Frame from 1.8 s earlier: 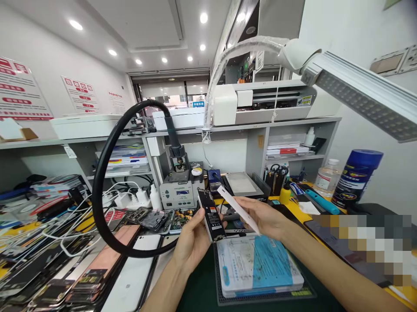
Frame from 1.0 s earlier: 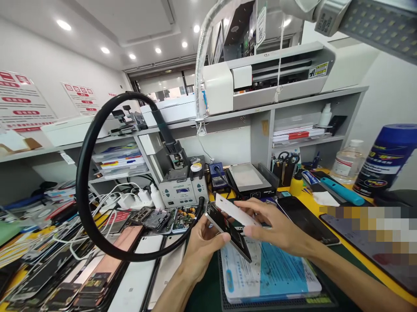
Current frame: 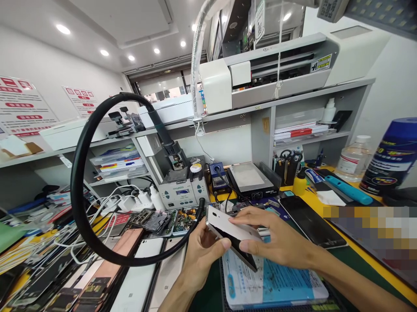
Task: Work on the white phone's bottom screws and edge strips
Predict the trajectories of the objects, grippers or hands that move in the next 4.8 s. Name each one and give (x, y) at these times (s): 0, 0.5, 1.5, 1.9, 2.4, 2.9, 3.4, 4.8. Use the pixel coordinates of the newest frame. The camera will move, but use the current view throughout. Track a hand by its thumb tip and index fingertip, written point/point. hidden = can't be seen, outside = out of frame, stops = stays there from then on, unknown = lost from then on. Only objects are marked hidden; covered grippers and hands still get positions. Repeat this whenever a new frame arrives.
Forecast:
white smartphone: (230, 237) (233, 238) (230, 236) (230, 231) (231, 231) (244, 257) (240, 262) (239, 256)
white phone back cover: (233, 226) (233, 229) (229, 232) (230, 227) (231, 228) (244, 257) (240, 262) (239, 256)
left hand: (228, 237)/(226, 219) (232, 239)/(227, 219) (233, 243)/(220, 217) (233, 236)/(224, 214) (223, 223)/(233, 223) (226, 235)/(239, 234) (219, 224)/(229, 245) (228, 239)/(239, 244)
right hand: (242, 246)/(227, 221) (240, 254)/(225, 223) (242, 266)/(226, 226) (234, 258)/(225, 220) (235, 250)/(227, 222) (238, 220)/(232, 227) (239, 223)/(232, 231) (240, 212)/(245, 240)

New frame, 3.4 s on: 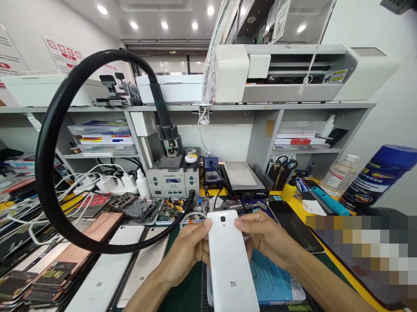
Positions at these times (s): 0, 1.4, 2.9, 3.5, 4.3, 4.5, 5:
white smartphone: (229, 261) (227, 254) (231, 230) (221, 211) (218, 215) (222, 220) (229, 233)
white phone back cover: (229, 261) (227, 254) (231, 230) (221, 211) (218, 215) (222, 220) (229, 233)
left hand: (211, 219)/(220, 242) (219, 236)/(229, 241) (227, 256)/(241, 261) (218, 239)/(234, 233) (226, 249)/(231, 243) (230, 252)/(234, 249) (236, 255)/(240, 263)
right hand: (234, 221)/(223, 228) (234, 209)/(235, 239) (238, 217)/(231, 225) (235, 227)/(238, 250) (233, 232)/(234, 243) (235, 227)/(239, 240) (239, 219)/(238, 237)

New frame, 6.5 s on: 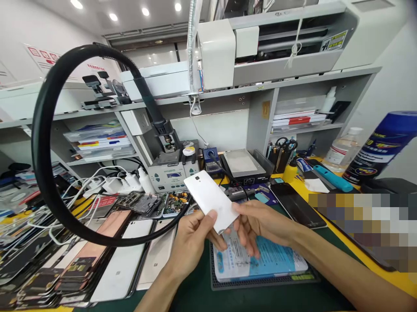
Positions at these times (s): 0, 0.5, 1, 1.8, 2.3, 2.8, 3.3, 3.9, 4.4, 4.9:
white smartphone: (211, 202) (208, 212) (202, 218) (202, 226) (198, 225) (197, 227) (199, 221) (199, 220) (192, 208) (194, 206)
white phone back cover: (211, 201) (208, 209) (202, 217) (202, 226) (198, 225) (197, 227) (199, 221) (199, 220) (192, 205) hidden
left hand: (216, 212)/(228, 223) (214, 215)/(218, 197) (219, 230)/(204, 196) (224, 236)/(205, 196) (223, 236)/(200, 193) (225, 238)/(199, 194) (223, 231)/(201, 192) (219, 232)/(199, 193) (205, 207)/(203, 200) (209, 204)/(205, 206)
right hand: (232, 202)/(233, 231) (234, 204)/(245, 225) (239, 206)/(241, 234) (241, 214)/(247, 249) (240, 219)/(239, 238) (243, 226)/(239, 238) (244, 229)/(238, 238) (243, 229)/(237, 240) (234, 226)/(231, 212) (231, 220)/(224, 218)

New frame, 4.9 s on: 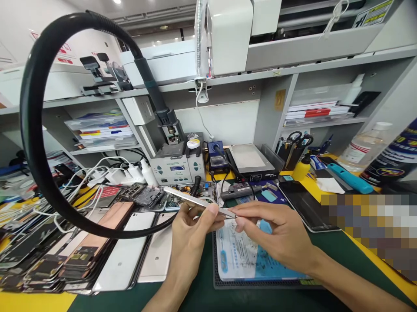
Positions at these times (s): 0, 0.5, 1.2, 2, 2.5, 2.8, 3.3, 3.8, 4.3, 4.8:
white smartphone: (199, 203) (199, 201) (199, 199) (204, 195) (207, 197) (204, 198) (203, 196) (206, 196) (201, 198) (234, 250)
left hand: (215, 202)/(210, 203) (220, 203)/(208, 203) (219, 202)/(207, 203) (227, 212)/(205, 198) (222, 209)/(205, 196) (219, 210)/(201, 194) (218, 210)/(201, 198) (221, 210)/(205, 193) (212, 208)/(198, 188) (220, 239)/(234, 241)
right hand: (239, 221)/(231, 218) (240, 220)/(234, 222) (240, 221)/(234, 222) (244, 209)/(246, 214) (246, 206)/(243, 219) (246, 206)/(243, 218) (244, 209)/(241, 220) (243, 215)/(240, 220) (242, 236)/(231, 211) (251, 225)/(230, 213)

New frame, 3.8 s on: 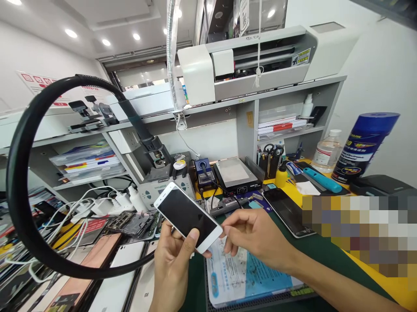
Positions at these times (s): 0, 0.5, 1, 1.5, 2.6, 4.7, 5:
white smartphone: (188, 217) (182, 219) (212, 267) (214, 267) (202, 260) hidden (188, 243)
white phone back cover: hidden hidden (212, 267) (214, 267) (202, 260) hidden (188, 243)
left hand: (201, 229)/(188, 213) (192, 228)/(180, 210) (201, 259)/(213, 258) (205, 255)/(211, 239) (198, 225)/(197, 216) unknown
right hand: (222, 231)/(221, 236) (221, 253)/(212, 228) (224, 240)/(209, 231) (224, 241)/(210, 233) (228, 216)/(226, 223) (275, 167)/(289, 147) (284, 153)/(287, 148)

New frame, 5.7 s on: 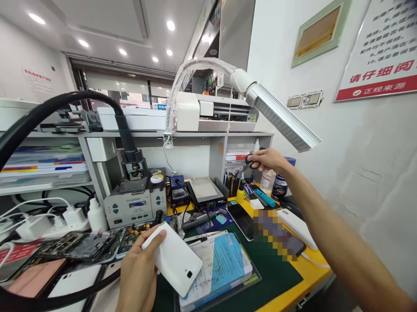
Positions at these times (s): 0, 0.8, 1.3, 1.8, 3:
white smartphone: (173, 258) (183, 263) (180, 253) (179, 251) (188, 267)
white phone back cover: (173, 258) (183, 263) (180, 253) (179, 251) (188, 267)
black-handled scissors: (253, 160) (234, 212) (203, 212) (209, 226) (217, 239)
left hand: (167, 230)/(161, 225) (174, 231)/(173, 223) (168, 230)/(167, 222) (168, 230)/(167, 222) (178, 236)/(177, 228)
right hand: (249, 157)/(249, 159) (240, 226)/(236, 229) (203, 225)/(206, 227) (218, 242)/(226, 229) (227, 248)/(230, 238)

